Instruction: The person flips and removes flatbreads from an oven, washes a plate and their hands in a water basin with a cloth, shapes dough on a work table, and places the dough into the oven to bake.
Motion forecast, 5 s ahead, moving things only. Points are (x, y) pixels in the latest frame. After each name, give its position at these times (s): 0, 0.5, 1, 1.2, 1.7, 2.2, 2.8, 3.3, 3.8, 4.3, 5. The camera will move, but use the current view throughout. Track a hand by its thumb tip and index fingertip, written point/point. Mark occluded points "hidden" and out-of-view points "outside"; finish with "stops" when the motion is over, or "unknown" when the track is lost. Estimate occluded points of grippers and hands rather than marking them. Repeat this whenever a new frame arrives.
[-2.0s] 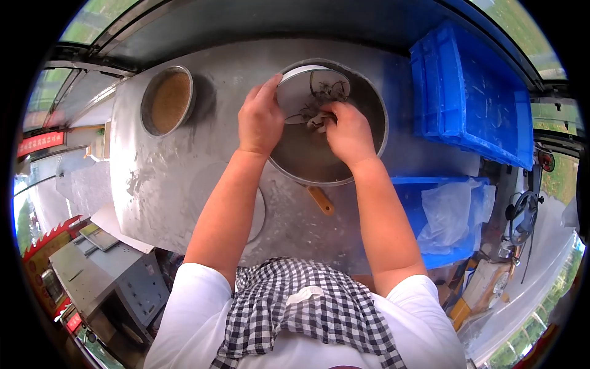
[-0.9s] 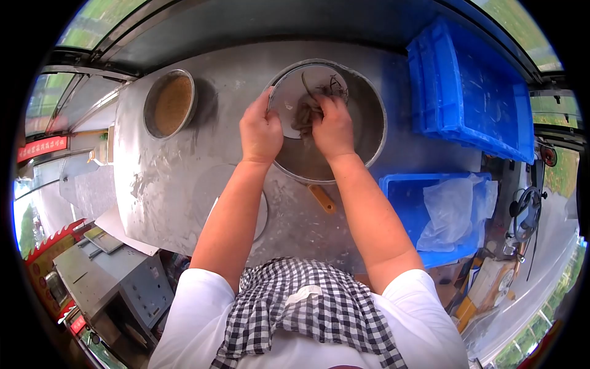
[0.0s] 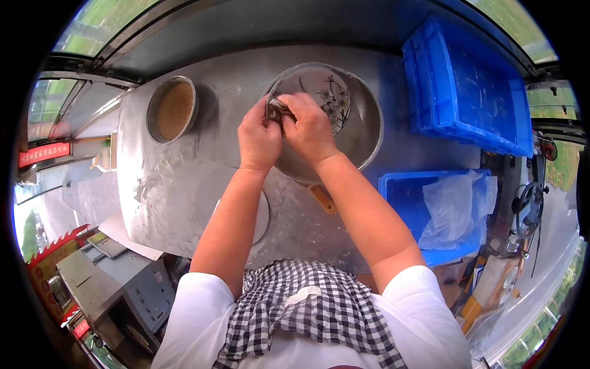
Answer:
white floral plate: (313, 98) (299, 98) (290, 98) (284, 94) (286, 94) (298, 93) (308, 98) (306, 106) (308, 96) (303, 117) (299, 122)
gray-brown dishcloth: (276, 108) (295, 118) (311, 114) (329, 112) (306, 124) (302, 125) (315, 119) (312, 131) (311, 120) (319, 124) (320, 118)
left hand: (273, 120)/(277, 98) (265, 117)/(267, 93) (255, 114)/(254, 93) (249, 115)/(246, 91) (255, 117)/(248, 93) (276, 129)/(262, 90) (278, 125)/(275, 87) (279, 130)/(277, 94) (286, 131)/(275, 89) (282, 136)/(280, 95) (279, 146)/(274, 103)
right hand: (287, 112)/(281, 98) (301, 121)/(298, 114) (318, 116)/(314, 106) (334, 112)/(334, 106) (316, 122)/(313, 119) (299, 126)/(299, 125) (314, 113)/(315, 107) (309, 125)/(311, 118) (312, 116)/(315, 109) (320, 120)/(331, 115) (307, 124)/(318, 110)

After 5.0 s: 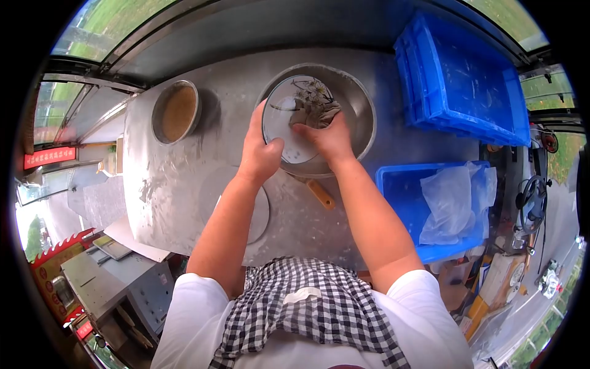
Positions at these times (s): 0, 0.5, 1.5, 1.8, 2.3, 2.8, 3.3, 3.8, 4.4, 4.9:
white floral plate: (294, 118) (294, 118) (288, 95) (288, 96) (275, 94) (219, 119) (226, 132) stops
gray-brown dishcloth: (314, 113) (320, 108) (342, 113) (345, 116) (344, 125) (350, 131) (335, 132) (322, 126) hidden hidden
left hand: (276, 140)/(270, 100) (271, 138)/(270, 97) (262, 113)/(260, 79) (259, 114)/(257, 81) (250, 107)/(247, 90) (197, 132)/(204, 132) (205, 142)/(195, 144) (320, 117)/(317, 108) (316, 98)/(320, 100) (310, 97)/(322, 107)
right hand: (302, 120)/(312, 106) (307, 118)/(319, 111) (329, 122)/(337, 118) (335, 113)/(338, 112) (341, 110)/(345, 104) (362, 111)/(350, 106) (345, 109)/(332, 111) (321, 114)/(314, 106) (324, 97)/(309, 101) (318, 101)/(306, 102)

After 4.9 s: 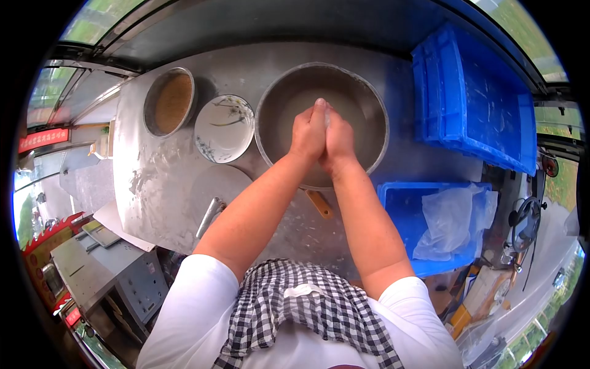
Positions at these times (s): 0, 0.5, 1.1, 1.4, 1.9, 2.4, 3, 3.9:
gray-brown dishcloth: hidden hidden (328, 130) (323, 136) (355, 134) (401, 151) stops
left hand: (320, 102)/(331, 112) (313, 103)/(325, 112) (310, 110)/(324, 114) (308, 132)/(311, 129) (321, 139)/(326, 130) (341, 179)/(335, 160) (315, 165)/(310, 133) (336, 173)/(323, 141)
right hand: (328, 106)/(314, 105) (324, 106)/(310, 109) (325, 115)/(324, 111) (327, 138)/(329, 126) (388, 147)/(384, 134) (429, 166)/(434, 153) (355, 160)/(363, 130) (356, 160)/(360, 135)

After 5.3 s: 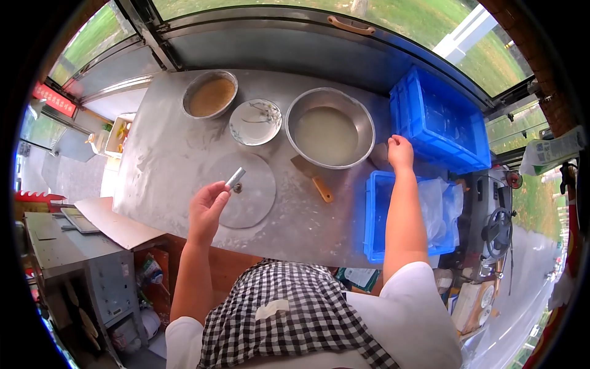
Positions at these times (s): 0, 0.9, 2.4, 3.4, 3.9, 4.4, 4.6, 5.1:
gray-brown dishcloth: (381, 155) (398, 119) (277, 88) stops
left hand: (225, 193)/(225, 183) (256, 184)/(253, 176) (222, 177)/(217, 170) (248, 223)/(241, 227) (200, 252)/(195, 237) (192, 258)/(185, 247) (193, 268)/(185, 259) (189, 302)/(189, 302)
right hand: (390, 139)/(393, 135) (416, 99)/(415, 103) (326, 55)/(324, 58) (320, 188)/(324, 181) (269, 203)/(274, 194) (249, 192)/(254, 180) (238, 188)/(245, 179) (226, 176)/(229, 181)

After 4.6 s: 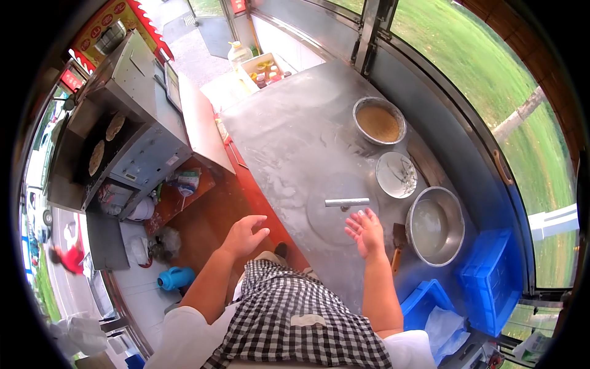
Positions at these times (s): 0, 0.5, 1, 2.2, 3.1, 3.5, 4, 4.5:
round metal dough press with handle: (342, 208) (342, 208) (342, 208) (354, 179) (296, 126) stops
left hand: (267, 231)/(264, 217) (207, 239)/(205, 239) (185, 239)/(185, 241) (198, 211)/(199, 211) (202, 163)/(204, 158) (235, 167)/(240, 158) (306, 230)/(326, 217) (325, 215)/(337, 191)
right hand: (360, 212)/(363, 209) (356, 195)/(352, 199) (359, 198)/(355, 202) (367, 168)/(366, 174) (293, 106)/(294, 111) (297, 121)/(304, 123) (350, 234)/(362, 234) (361, 218)/(375, 217)

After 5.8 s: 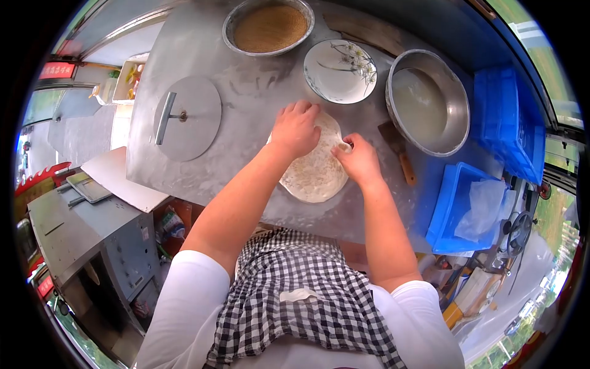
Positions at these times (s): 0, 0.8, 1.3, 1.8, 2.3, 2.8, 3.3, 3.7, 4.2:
left hand: (315, 129)/(318, 107) (314, 126)/(318, 111) (294, 165)/(295, 147) (290, 158)/(287, 141) (286, 155)/(282, 141) (299, 150)/(298, 145) (306, 137)/(303, 129) (301, 141)/(298, 133) (296, 135)/(299, 134)
right hand: (335, 151)/(346, 141) (332, 154)/(343, 141) (328, 157)/(337, 150) (324, 159)/(332, 154) (329, 155)/(332, 154) (321, 156)/(324, 157) (325, 155)/(331, 155) (318, 159)/(330, 149) (319, 154)/(321, 152)

